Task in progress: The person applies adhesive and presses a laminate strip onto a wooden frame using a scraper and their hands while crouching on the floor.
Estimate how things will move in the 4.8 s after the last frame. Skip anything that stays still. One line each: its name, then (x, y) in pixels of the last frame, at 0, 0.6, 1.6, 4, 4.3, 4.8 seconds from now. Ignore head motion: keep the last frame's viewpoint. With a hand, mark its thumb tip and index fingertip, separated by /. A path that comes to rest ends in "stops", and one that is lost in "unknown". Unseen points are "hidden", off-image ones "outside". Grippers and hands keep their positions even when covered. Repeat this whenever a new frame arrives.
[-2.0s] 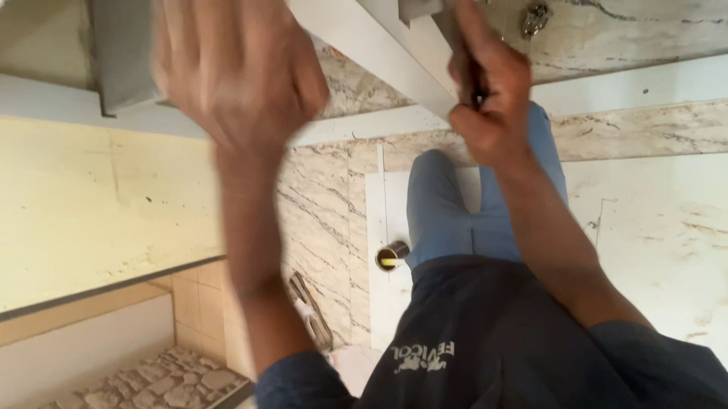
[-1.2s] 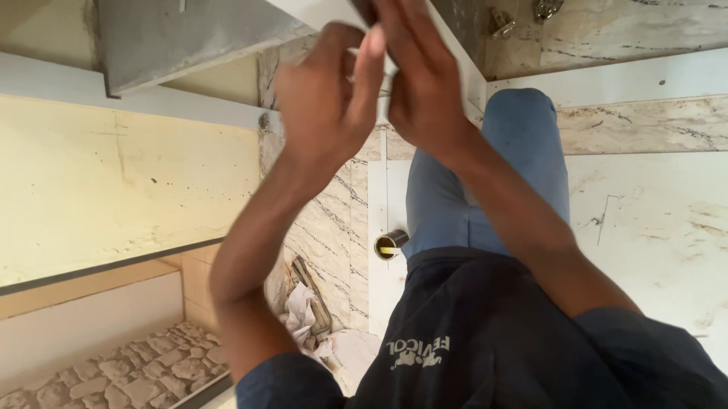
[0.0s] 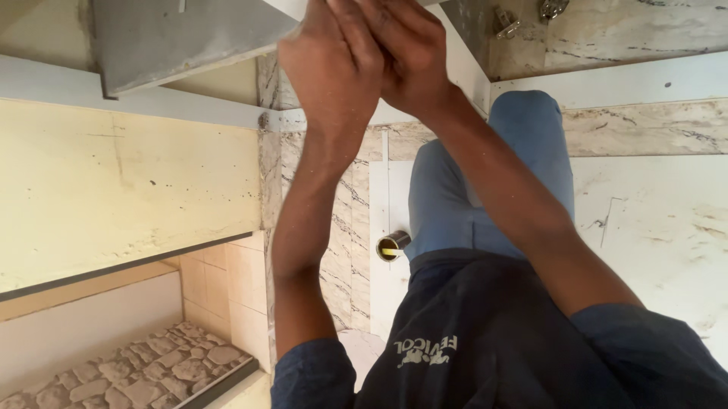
flat metal scraper blade: hidden hidden hidden (541, 92) (503, 95) (445, 86)
right hand: (369, 37)/outside (381, 36)/outside (365, 26)/outside (532, 134)/(552, 80) (505, 141)/(517, 92) (451, 116)/(452, 90)

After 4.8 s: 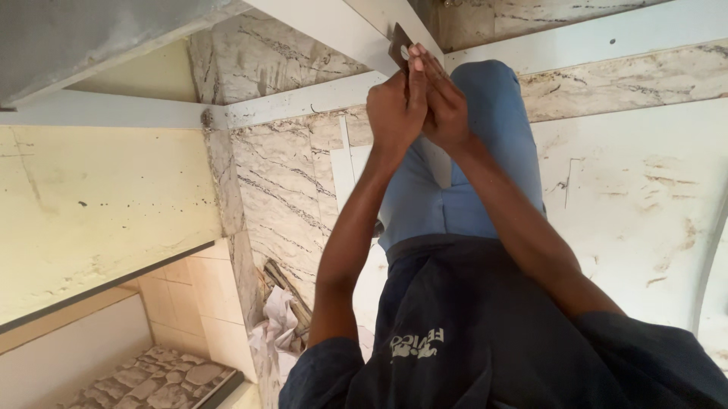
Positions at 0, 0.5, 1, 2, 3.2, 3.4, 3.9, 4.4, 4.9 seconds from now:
flat metal scraper blade: (403, 52) (404, 56) (407, 55) (412, 56) (392, 30) (405, 45) (401, 26) (388, 21) (385, 19)
left hand: (417, 60)/(418, 84) (413, 62)/(412, 59) (419, 66)/(411, 61) (419, 71)/(404, 56) (413, 52)/(395, 28) (415, 61)/(395, 36) (415, 53)/(399, 36) (407, 44)/(396, 26) (410, 43)/(392, 18)
right hand: (413, 85)/(412, 56) (418, 83)/(415, 54) (413, 83)/(414, 54) (408, 84)/(413, 56) (404, 73)/(408, 42) (403, 75)/(407, 44) (402, 70)/(405, 38) (405, 71)/(406, 40) (400, 63)/(403, 29)

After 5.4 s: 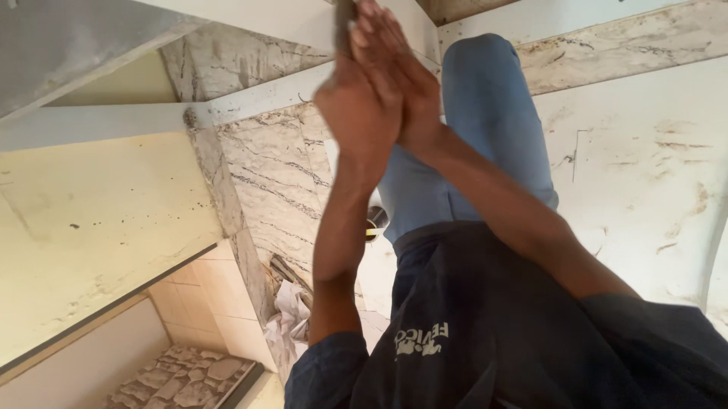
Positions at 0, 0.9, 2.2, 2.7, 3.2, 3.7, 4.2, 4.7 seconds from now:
flat metal scraper blade: (344, 20) (322, 14) (318, 13) hidden hidden hidden (545, 58) (534, 80)
left hand: (377, 43)/(348, 8) (360, 25)/(343, 6) (335, 0)/(335, 6) (325, 2)/(333, 29) outside/(332, 18) outside/(324, 4) (307, 68)/(313, 31) (385, 122)/(393, 96)
right hand: (369, 73)/(372, 34) (362, 70)/(365, 26) (333, 60)/(346, 2) (329, 60)/(333, 9) (334, 56)/(336, 8) (345, 54)/(342, 10) (529, 101)/(569, 34) (507, 130)/(526, 72)

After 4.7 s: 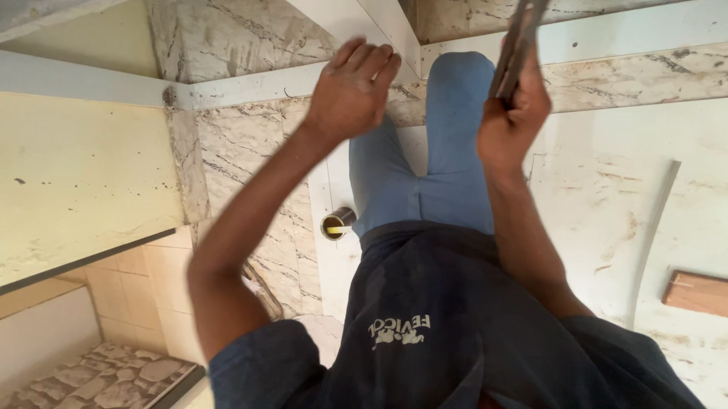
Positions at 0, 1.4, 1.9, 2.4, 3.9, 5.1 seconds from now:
flat metal scraper blade: (518, 48) (436, 69) (413, 67) (409, 79) (403, 65) (401, 68)
left hand: (384, 84)/(394, 60) (372, 38)/(376, 31) (423, 79)/(412, 96) (417, 85)/(414, 102) (407, 72)/(401, 66) (411, 81)/(408, 86)
right hand: (491, 100)/(513, 34) (441, 89)/(433, 58) (426, 98)/(418, 69) (418, 93)/(418, 74) (405, 78)/(408, 58) (408, 83)/(411, 64)

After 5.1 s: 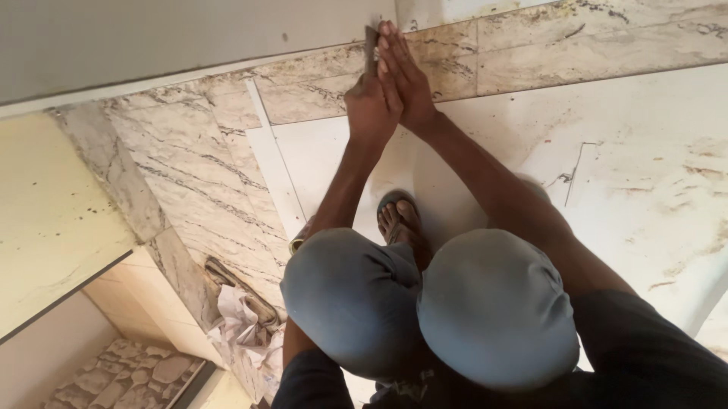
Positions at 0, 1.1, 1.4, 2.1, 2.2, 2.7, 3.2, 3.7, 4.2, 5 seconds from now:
flat metal scraper blade: (371, 48) (382, 60) (381, 51) (378, 45) (387, 70) (374, 55) (348, 42) (346, 59) (360, 77) (330, 61)
left hand: (389, 69)/(387, 72) (392, 76)/(381, 55) (393, 66)/(390, 85) (394, 76)/(390, 88) (393, 69)/(389, 81) (384, 72)/(383, 78) (375, 77)/(379, 92) (367, 83)/(372, 94) (362, 83)/(363, 77) (326, 71)/(338, 91)
right hand: (385, 71)/(385, 44) (392, 83)/(392, 56) (393, 87)/(394, 57) (388, 88)/(391, 58) (386, 81)/(387, 53) (383, 84)/(382, 57) (372, 88)/(373, 67) (363, 88)/(364, 63) (349, 89)/(353, 67) (328, 102)/(332, 75)

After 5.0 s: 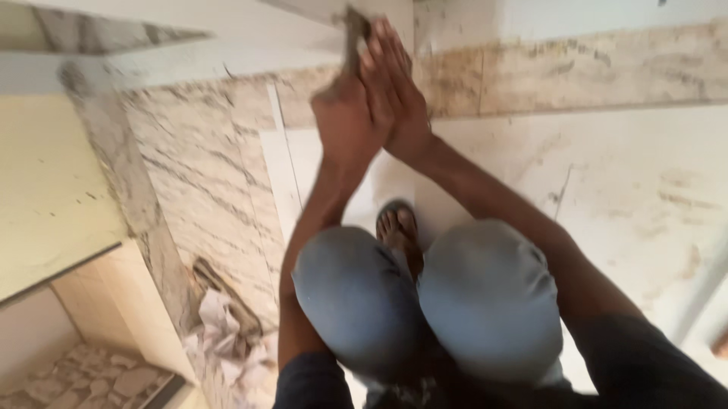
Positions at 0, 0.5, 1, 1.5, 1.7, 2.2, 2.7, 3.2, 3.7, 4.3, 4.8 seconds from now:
flat metal scraper blade: (355, 39) (317, 22) (295, 29) (304, 32) (291, 16) (290, 19) (289, 23) (478, 25) (430, 43) (310, 30) hidden
left hand: (353, 44)/(359, 69) (350, 52)/(330, 15) (344, 48)/(327, 11) (308, 31)/(307, 37) (287, 16)/(298, 60) (270, 10)/(295, 62) (286, 8)/(297, 34) (157, 109)/(145, 51) (324, 93)/(331, 72) (307, 71)/(331, 59) (269, 63)/(307, 71)
right hand: (346, 82)/(356, 51) (338, 71)/(349, 29) (331, 74)/(336, 32) (314, 71)/(318, 15) (305, 65)/(314, 3) (299, 70)/(295, 12) (291, 60)/(296, 2) (468, 57)/outside (425, 77)/(431, 9) (313, 67)/(318, 20) (277, 68)/(279, 25)

